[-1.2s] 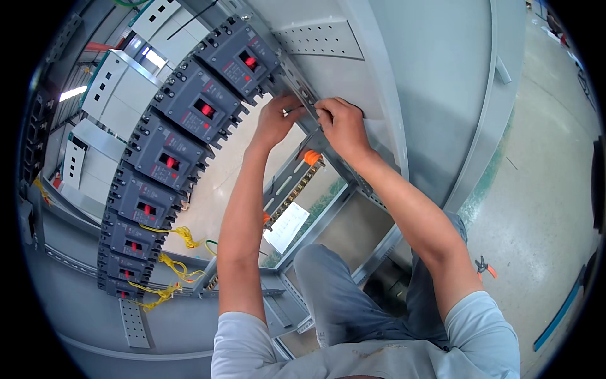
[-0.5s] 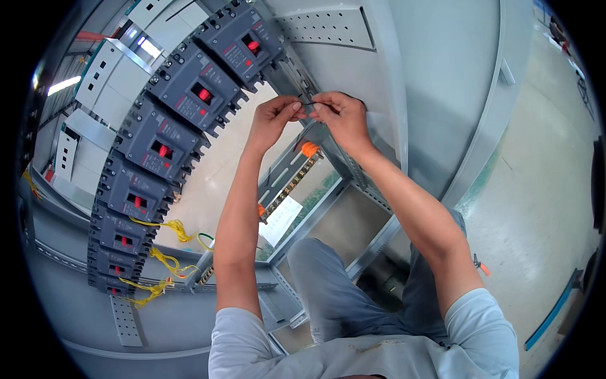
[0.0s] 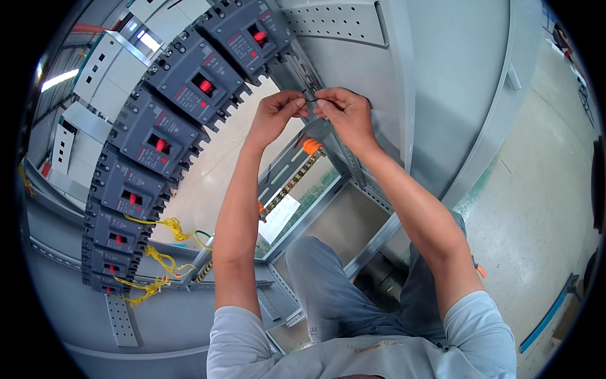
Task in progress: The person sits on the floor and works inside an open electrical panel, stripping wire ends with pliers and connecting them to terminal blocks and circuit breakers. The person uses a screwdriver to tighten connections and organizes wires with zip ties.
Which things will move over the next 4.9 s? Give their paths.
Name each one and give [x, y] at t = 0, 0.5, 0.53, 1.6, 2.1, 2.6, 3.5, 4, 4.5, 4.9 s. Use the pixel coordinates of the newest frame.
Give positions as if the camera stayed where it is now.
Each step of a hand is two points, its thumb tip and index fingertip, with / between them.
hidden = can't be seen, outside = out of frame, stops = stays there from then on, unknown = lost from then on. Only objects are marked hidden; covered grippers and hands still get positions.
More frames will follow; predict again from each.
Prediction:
black zip tie: [311, 101] [317, 98] [318, 98] [311, 112] [314, 101] [298, 99] [283, 98] [272, 103] [300, 105] [307, 99]
orange-handled cutting pliers: [479, 269] [479, 269] [479, 269] [479, 269] [479, 269] [479, 269] [479, 269] [470, 261] [507, 226] [336, 161]
left hand: [302, 100]/[306, 99] [310, 102]/[311, 101] [311, 102]/[311, 101] [303, 100]/[303, 102] [310, 109]/[306, 117] [291, 104]/[295, 105] [280, 104]/[284, 98] [263, 107]/[267, 107] [290, 116]/[296, 120] [294, 111]/[302, 115]
right hand: [323, 102]/[318, 97] [329, 102]/[326, 96] [331, 103]/[327, 97] [318, 133]/[320, 134] [330, 137]/[331, 135] [347, 180]/[344, 177] [488, 213]/[483, 214] [467, 267]/[476, 258] [500, 236]/[495, 225] [341, 148]/[351, 153]

